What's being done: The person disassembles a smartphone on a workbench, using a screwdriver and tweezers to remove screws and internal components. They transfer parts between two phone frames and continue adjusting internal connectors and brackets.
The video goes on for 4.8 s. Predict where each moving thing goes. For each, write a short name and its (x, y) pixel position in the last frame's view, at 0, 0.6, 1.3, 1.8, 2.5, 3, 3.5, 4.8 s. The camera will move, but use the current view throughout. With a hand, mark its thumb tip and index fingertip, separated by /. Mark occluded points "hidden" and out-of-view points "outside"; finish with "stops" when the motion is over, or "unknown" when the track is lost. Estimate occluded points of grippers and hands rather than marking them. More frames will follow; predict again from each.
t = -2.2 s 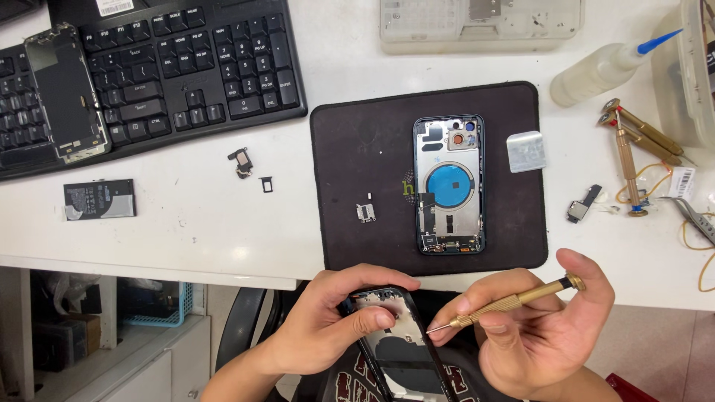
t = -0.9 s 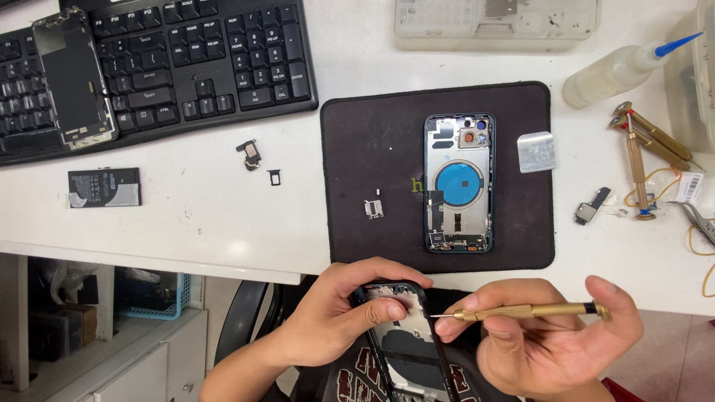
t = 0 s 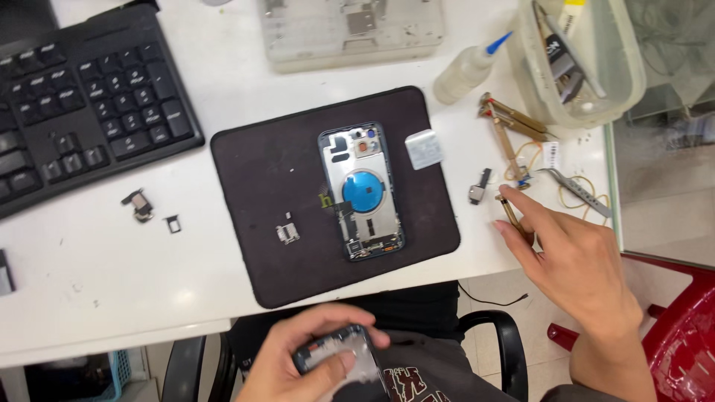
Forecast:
phone frame with black coil: (343, 371) (351, 358) (328, 359) (329, 360) (321, 360) (100, 314) (115, 306) (151, 267)
phone frame with blue coil: (362, 192) (362, 192) (362, 192) (362, 192) (362, 192) (362, 192) (362, 192) (353, 204)
curved metal tweezers: (579, 192) (580, 191) (415, 315) (406, 305) (399, 304) (426, 244) (428, 241) (445, 264)
left hand: (347, 353)/(366, 319) (306, 298)/(357, 301) (299, 266)/(360, 289) (305, 268)/(358, 288) (297, 268)/(354, 283) outside/(22, 273) (49, 298)/(15, 281) (327, 198)/(356, 173)
right hand: (501, 226)/(509, 189) (564, 194)/(574, 176) (471, 343)/(430, 310) (433, 327)/(408, 299) (426, 315)/(407, 295) (442, 253)/(433, 240) (443, 253)/(435, 236) (445, 266)/(443, 254)

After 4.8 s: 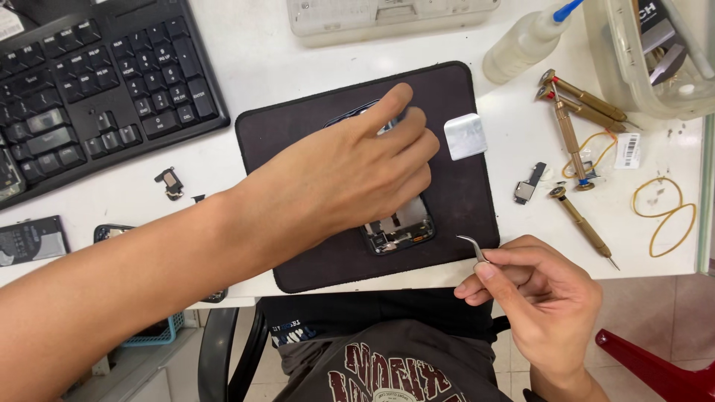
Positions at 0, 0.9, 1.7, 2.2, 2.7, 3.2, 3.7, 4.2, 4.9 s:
phone frame with blue coil: (389, 184) (392, 221) (393, 219) (394, 221) (396, 223) (396, 221) (401, 191) (397, 185) (391, 181)
curved metal tweezers: (487, 266) (460, 270) (453, 268) (453, 268) (453, 268) (456, 273) (524, 231) (495, 229) (474, 198)
small black phone component: (378, 241) hidden hidden hidden hidden hidden (404, 244) (392, 242) (376, 239)
left hand: (360, 177)/(395, 151) (380, 254)/(381, 191) (367, 235)/(380, 188) (365, 239)/(381, 191) (367, 240)/(383, 193) (368, 237)/(382, 189) (373, 184)/(372, 171) (387, 193)/(454, 152) (357, 272)/(362, 248)
right hand: (486, 264)/(485, 250) (456, 275)/(464, 265) (456, 275)/(461, 265) (457, 276)/(462, 266) (456, 276)/(461, 266) (462, 278)/(466, 270) (532, 236)/(544, 227) (497, 226)/(504, 215) (398, 257)/(395, 232)

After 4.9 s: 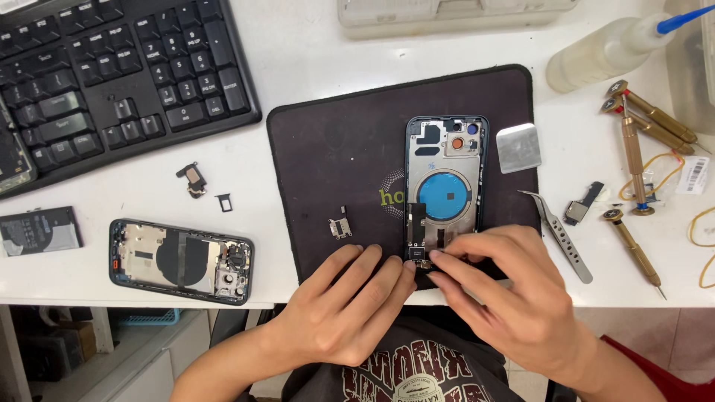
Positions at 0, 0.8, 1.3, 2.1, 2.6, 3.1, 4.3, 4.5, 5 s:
small black phone component: (418, 255) (417, 252) (417, 252) (438, 257) (440, 275) (437, 300) (449, 261) (457, 261) (487, 260)
left hand: (395, 289)/(403, 264) (390, 291)/(404, 261) (388, 286)/(399, 257) (398, 284)/(402, 257) (427, 304)/(423, 269) (417, 299)/(423, 289) (387, 293)/(386, 272) (374, 290)/(379, 265) (329, 261)/(318, 222)
right hand: (439, 275)/(441, 251) (426, 264)/(432, 246) (431, 256)/(430, 238) (450, 267)/(456, 250) (458, 280)/(447, 257) (445, 313)/(441, 281) (464, 268)/(458, 237) (473, 267)/(464, 241) (504, 262)/(497, 240)

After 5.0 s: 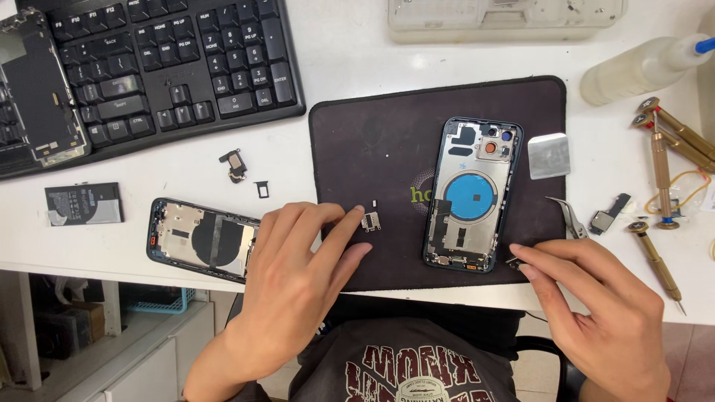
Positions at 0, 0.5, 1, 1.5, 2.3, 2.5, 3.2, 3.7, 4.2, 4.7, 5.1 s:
small black phone component: (515, 262) (521, 261) (467, 288) (464, 293) (462, 273) (448, 247) (443, 240) (449, 243) (450, 243) (451, 244) (446, 251)
left hand: (364, 251)/(356, 213) (367, 238)/(363, 209) (453, 295)/(455, 273) (458, 304)/(469, 289) (429, 314)/(437, 290) (413, 283)/(418, 264) (422, 281)/(433, 257) (423, 287)/(433, 257) (424, 285)/(434, 260) (425, 282)/(434, 262) (378, 251)/(366, 214)
right hand: (531, 266)/(525, 243) (528, 268)/(526, 245) (481, 295)/(450, 257) (470, 288)/(462, 260) (466, 290)/(471, 268) (458, 270)/(460, 248) (452, 272)/(451, 246) (462, 266)/(462, 246) (465, 279)/(458, 254) (467, 280)/(459, 255) (467, 269)/(467, 245)

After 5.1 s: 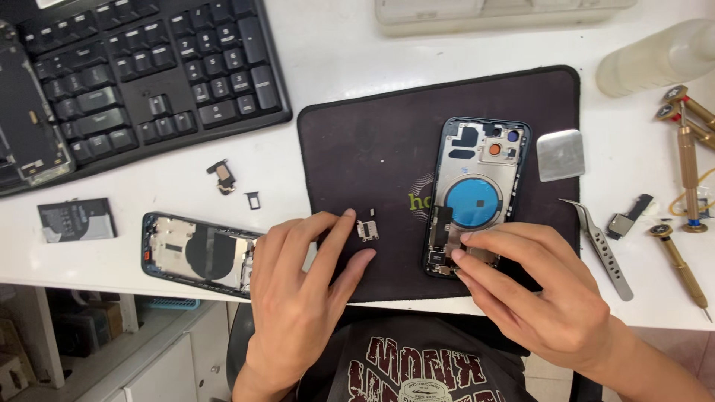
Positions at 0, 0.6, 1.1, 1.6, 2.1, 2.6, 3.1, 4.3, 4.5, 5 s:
small silver metal bracket: (368, 229) (406, 262) (453, 237) (449, 239) (447, 240) (437, 245) (432, 243) (436, 243) (438, 240) (443, 244)
left hand: (366, 256)/(351, 218) (392, 274)/(392, 256) (436, 286)/(432, 253) (436, 286)/(430, 253) (434, 285)/(430, 254) (434, 287)/(428, 270) (437, 293)/(432, 258) (443, 290)/(437, 270) (436, 283)/(429, 260) (421, 269)/(440, 222)
right hand: (461, 272)/(459, 248) (474, 280)/(472, 250) (475, 237)/(471, 214) (466, 241)/(465, 222) (463, 240)/(460, 225) (449, 246)/(442, 228) (449, 241)/(443, 225) (445, 237)/(445, 224) (460, 250)/(459, 229) (450, 275)/(462, 244)

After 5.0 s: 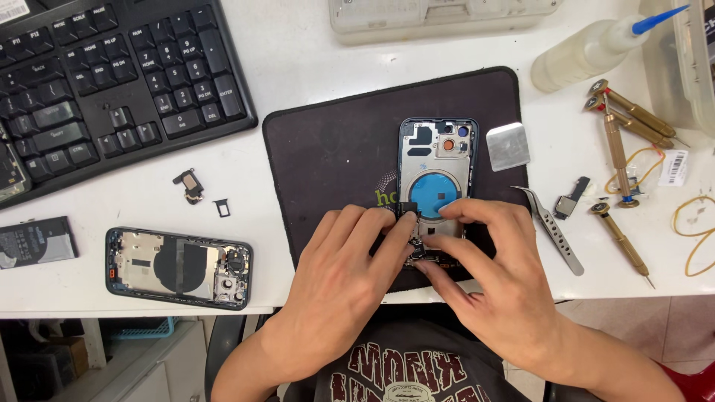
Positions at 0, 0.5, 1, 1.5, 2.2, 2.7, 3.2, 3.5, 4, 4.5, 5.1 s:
small black phone component: (418, 251) (415, 250) (416, 254) (499, 225) hidden hidden hidden hidden hidden hidden hidden
left hand: (396, 260)/(409, 213) (383, 259)/(409, 219) (394, 257)/(409, 219) (406, 249)/(407, 225) (381, 270)/(389, 241) (378, 277)/(389, 242) (381, 274)/(393, 243) (381, 276)/(393, 243) (382, 275)/(392, 244) (381, 271)/(393, 241) (390, 281)/(396, 258)
right hand: (425, 266)/(433, 234) (426, 260)/(430, 237) (421, 266)/(428, 257) (505, 234)/(514, 218) (415, 250)/(411, 223) (417, 247)/(418, 226) (416, 247)/(414, 222) (417, 248)/(418, 222) (418, 251)/(417, 226) (414, 251)/(413, 224) (427, 249)/(413, 225)

